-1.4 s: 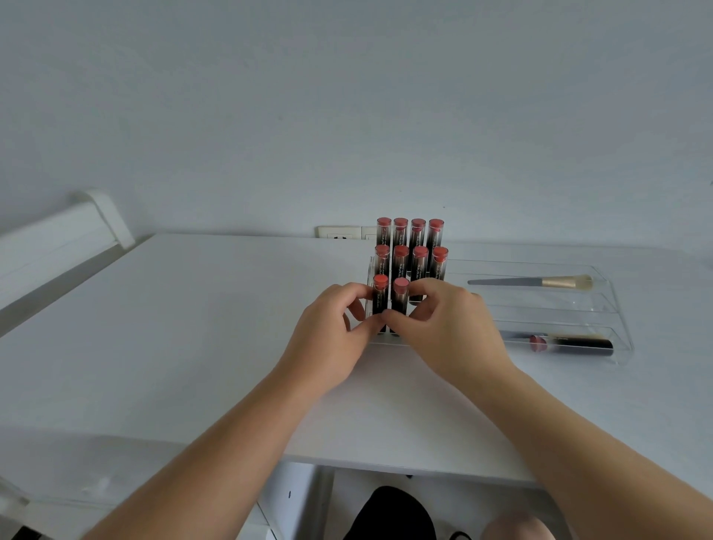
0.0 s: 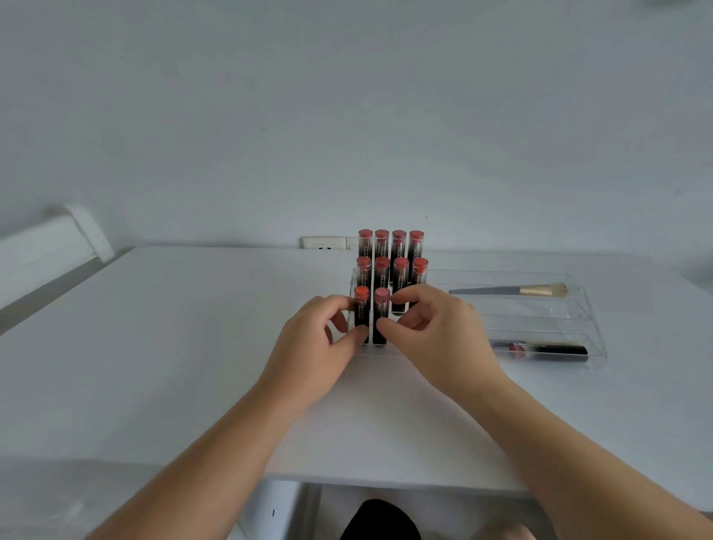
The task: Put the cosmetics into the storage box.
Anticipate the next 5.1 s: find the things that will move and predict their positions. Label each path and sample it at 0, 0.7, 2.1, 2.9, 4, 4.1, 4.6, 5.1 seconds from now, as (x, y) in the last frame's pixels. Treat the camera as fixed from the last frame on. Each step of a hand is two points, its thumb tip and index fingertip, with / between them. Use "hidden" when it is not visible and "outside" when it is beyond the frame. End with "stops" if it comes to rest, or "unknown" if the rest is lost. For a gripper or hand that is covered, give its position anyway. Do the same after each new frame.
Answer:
black lipstick tube with red top: (548, 352) (544, 351) (427, 313) (387, 313) (386, 329) stops
gray and gold makeup brush: (474, 346) (474, 346) (474, 346) (474, 346) (466, 344) (467, 344) (470, 338) (543, 277)
left hand: (366, 327)/(365, 314) (370, 329)/(358, 312) (370, 327)/(346, 301) (399, 318)/(374, 257) (395, 334)/(381, 288) stops
right hand: (380, 318)/(388, 302) (537, 340)/(505, 344) (426, 301)/(420, 289) (463, 321)/(463, 330) (468, 342)/(472, 336) (469, 344)/(475, 336) (480, 338)/(487, 337) (555, 269)/(551, 267)

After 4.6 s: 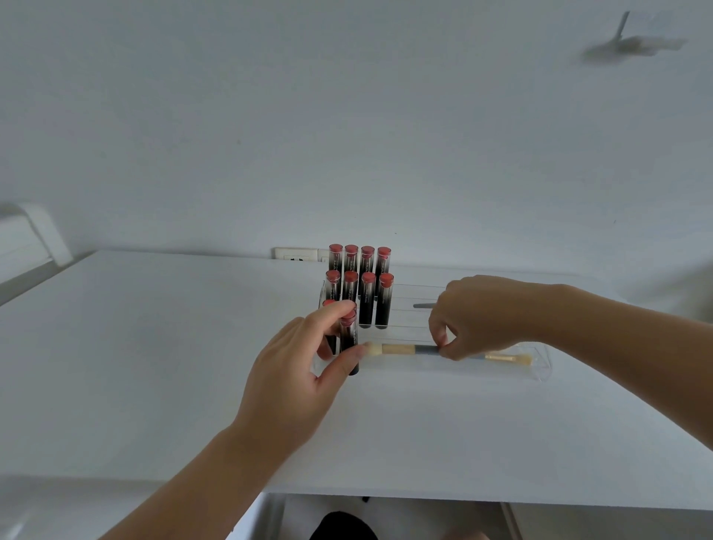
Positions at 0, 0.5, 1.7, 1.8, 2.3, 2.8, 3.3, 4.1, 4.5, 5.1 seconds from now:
black lipstick tube with red top: (349, 341) (351, 341) (350, 342) (348, 341) (374, 312) (377, 319) (375, 324) (373, 329) (370, 330) (368, 331)
gray and gold makeup brush: (429, 350) (493, 294) (473, 319) (465, 332) stops
left hand: (361, 348)/(347, 302) (358, 350)/(347, 302) (357, 356)/(350, 305) (357, 355)/(347, 303) (385, 323)/(369, 274) (388, 326)/(374, 286) (388, 331)/(374, 295) (386, 336)/(373, 303) (384, 333)/(373, 305) (377, 334)/(370, 304)
right hand: (439, 350)/(446, 349) (505, 287)/(502, 285) (437, 322)/(441, 314) (440, 323)/(441, 311) (501, 303)/(496, 304) (497, 323)/(488, 317) (489, 331)/(481, 331) (487, 333)/(480, 334) (486, 339)/(480, 336) (487, 339)/(479, 335)

